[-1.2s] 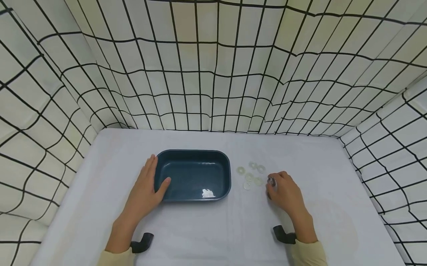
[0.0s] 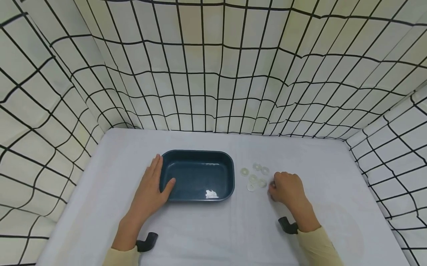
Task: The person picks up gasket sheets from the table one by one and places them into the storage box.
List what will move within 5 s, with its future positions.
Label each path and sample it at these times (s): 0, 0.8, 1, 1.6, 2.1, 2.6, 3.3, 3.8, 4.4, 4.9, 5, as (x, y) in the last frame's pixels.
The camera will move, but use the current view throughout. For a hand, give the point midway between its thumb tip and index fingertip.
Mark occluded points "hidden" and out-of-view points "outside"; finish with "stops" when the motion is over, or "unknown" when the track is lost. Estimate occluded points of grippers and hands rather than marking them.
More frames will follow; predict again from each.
silver ring gasket: (274, 185) (268, 181) (264, 179) (246, 178) (233, 178) (223, 178) (216, 182) stops
right hand: (267, 186) (258, 182) (255, 179) (236, 178) (224, 179) (215, 179) (220, 173) (240, 176) (257, 190) (265, 196) (265, 197)

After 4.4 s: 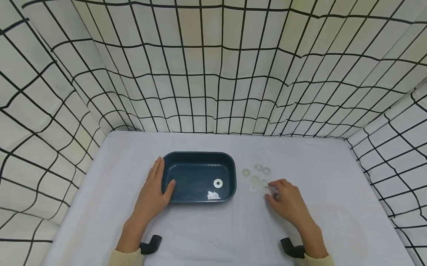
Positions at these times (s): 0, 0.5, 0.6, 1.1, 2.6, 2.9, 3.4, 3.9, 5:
silver ring gasket: (276, 197) (276, 197) (278, 197) hidden (258, 191) (254, 186) (245, 178) (233, 172) (219, 174)
right hand: (259, 190) (267, 196) (267, 197) (267, 199) (250, 191) (245, 186) (238, 178) (226, 173) (218, 163)

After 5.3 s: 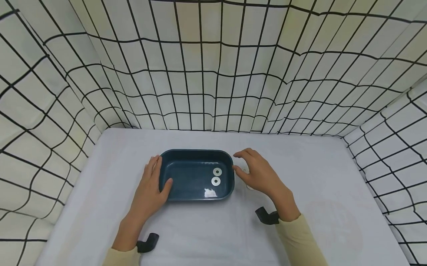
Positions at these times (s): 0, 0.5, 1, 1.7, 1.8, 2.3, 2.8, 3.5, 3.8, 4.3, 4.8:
right hand: (226, 162) (236, 175) (239, 184) (241, 184) (241, 186) (243, 187) (243, 187) (242, 189) (241, 189) (241, 186) (238, 179)

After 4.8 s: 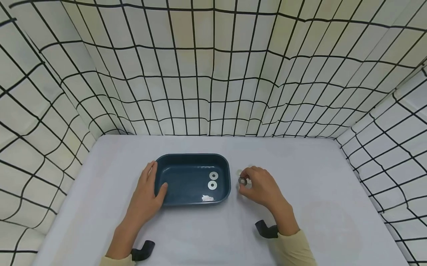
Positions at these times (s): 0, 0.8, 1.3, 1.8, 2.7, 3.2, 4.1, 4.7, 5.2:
silver ring gasket: (242, 181) (232, 175) (221, 174) (211, 170) (203, 178) stops
right hand: (234, 182) (223, 175) (213, 174) (202, 172) (195, 165) (213, 162) (243, 177) (250, 184) (251, 185)

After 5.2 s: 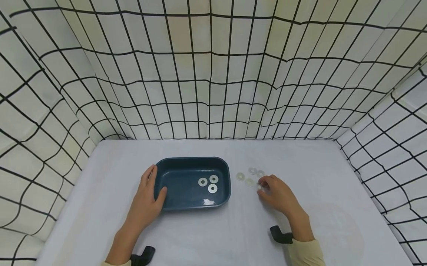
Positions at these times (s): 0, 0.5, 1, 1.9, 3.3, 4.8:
silver ring gasket: (260, 186) (259, 187) (258, 188) (259, 192) (248, 182) (215, 171)
right hand: (251, 188) (250, 188) (252, 189) (253, 193) (240, 183) (207, 173)

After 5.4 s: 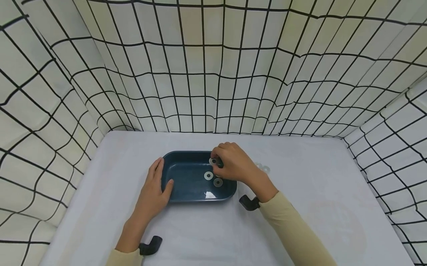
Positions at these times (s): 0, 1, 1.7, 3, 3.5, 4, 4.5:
right hand: (205, 162) (215, 161) (232, 165) (245, 177) (246, 178) (248, 180) (249, 182)

